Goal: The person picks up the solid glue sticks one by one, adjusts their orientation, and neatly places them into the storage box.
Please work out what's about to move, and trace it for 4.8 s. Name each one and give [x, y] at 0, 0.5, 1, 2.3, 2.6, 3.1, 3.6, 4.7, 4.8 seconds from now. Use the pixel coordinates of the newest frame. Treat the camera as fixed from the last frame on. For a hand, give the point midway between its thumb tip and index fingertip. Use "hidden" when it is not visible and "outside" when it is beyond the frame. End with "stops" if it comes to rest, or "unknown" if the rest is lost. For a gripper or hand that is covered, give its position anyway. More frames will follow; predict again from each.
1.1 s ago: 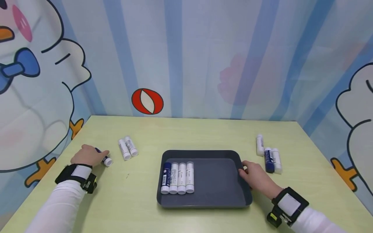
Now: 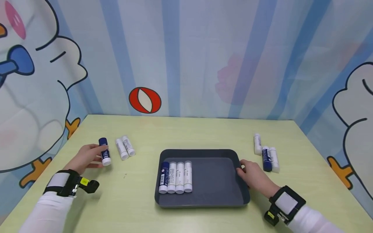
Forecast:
blue glue stick with white base: [105, 151] [136, 150] [171, 160] [198, 182] [197, 183] [196, 182] [196, 175] stops
left hand: [111, 144] [141, 143] [173, 150] [202, 163] [201, 162] [200, 160] [201, 155] [118, 134] [118, 135]

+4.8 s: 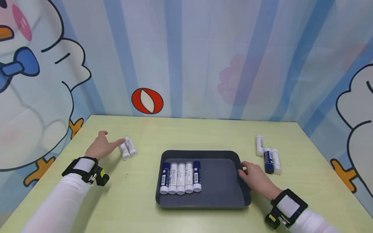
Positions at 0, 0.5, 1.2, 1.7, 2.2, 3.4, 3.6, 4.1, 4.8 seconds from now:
white glue stick: [125, 150] [125, 150] [116, 144] [113, 145] [110, 146] [140, 142] [154, 144] [186, 159] [209, 174]
left hand: [120, 135] [123, 140] [118, 146] [115, 147] [114, 146] [143, 133] [158, 135] [189, 149] [212, 164]

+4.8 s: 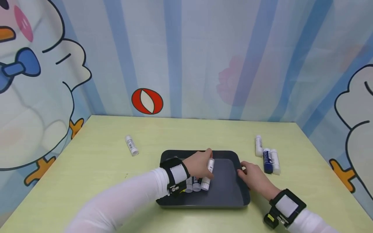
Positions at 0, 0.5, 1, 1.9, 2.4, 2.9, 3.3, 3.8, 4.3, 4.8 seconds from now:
white glue stick: [208, 174] [205, 185] [205, 185] [236, 180] stops
left hand: [211, 164] [208, 170] [207, 169] [185, 151] [155, 142] [131, 131] [130, 133] [133, 135] [130, 140] [134, 141]

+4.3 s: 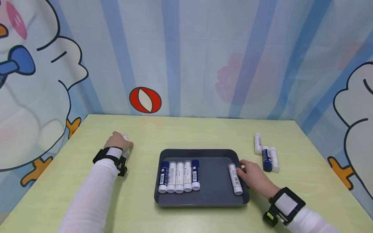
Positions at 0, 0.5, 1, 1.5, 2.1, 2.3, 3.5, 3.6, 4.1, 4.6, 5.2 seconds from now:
white glue stick: [126, 146] [127, 144] [137, 137] [175, 146] [203, 164] [210, 170] [226, 177] stops
left hand: [128, 139] [133, 140] [141, 129] [177, 135] [204, 152] [211, 158] [221, 159] [219, 157] [194, 147] [162, 159] [161, 165]

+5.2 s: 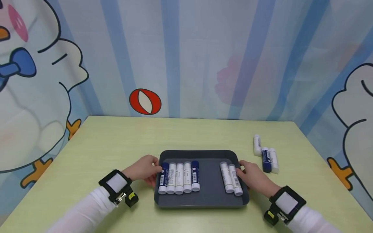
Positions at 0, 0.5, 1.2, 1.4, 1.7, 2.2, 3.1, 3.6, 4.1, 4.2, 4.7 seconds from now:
white glue stick: [274, 161] [274, 161] [274, 161] [273, 162] [276, 164] [277, 164] [272, 151] [228, 154] [214, 153] [214, 153] [208, 169]
left hand: [161, 166] [161, 166] [161, 166] [161, 166] [161, 167] [161, 166] [161, 166] [180, 145] [198, 150] [197, 150] [195, 154]
right hand: [232, 164] [248, 147] [268, 148] [268, 149] [268, 150] [269, 150] [267, 137] [234, 142] [222, 146] [221, 147] [209, 160]

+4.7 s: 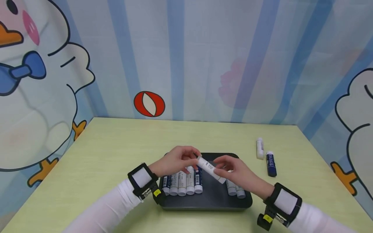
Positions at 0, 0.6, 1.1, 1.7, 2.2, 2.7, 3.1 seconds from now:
white glue stick: [211, 170] [217, 167] [219, 171] [220, 179] stops
left hand: [198, 156] [186, 154] [164, 169] unknown
right hand: [211, 162] [214, 163] [216, 167] [216, 176] [218, 176] [227, 166] [256, 144]

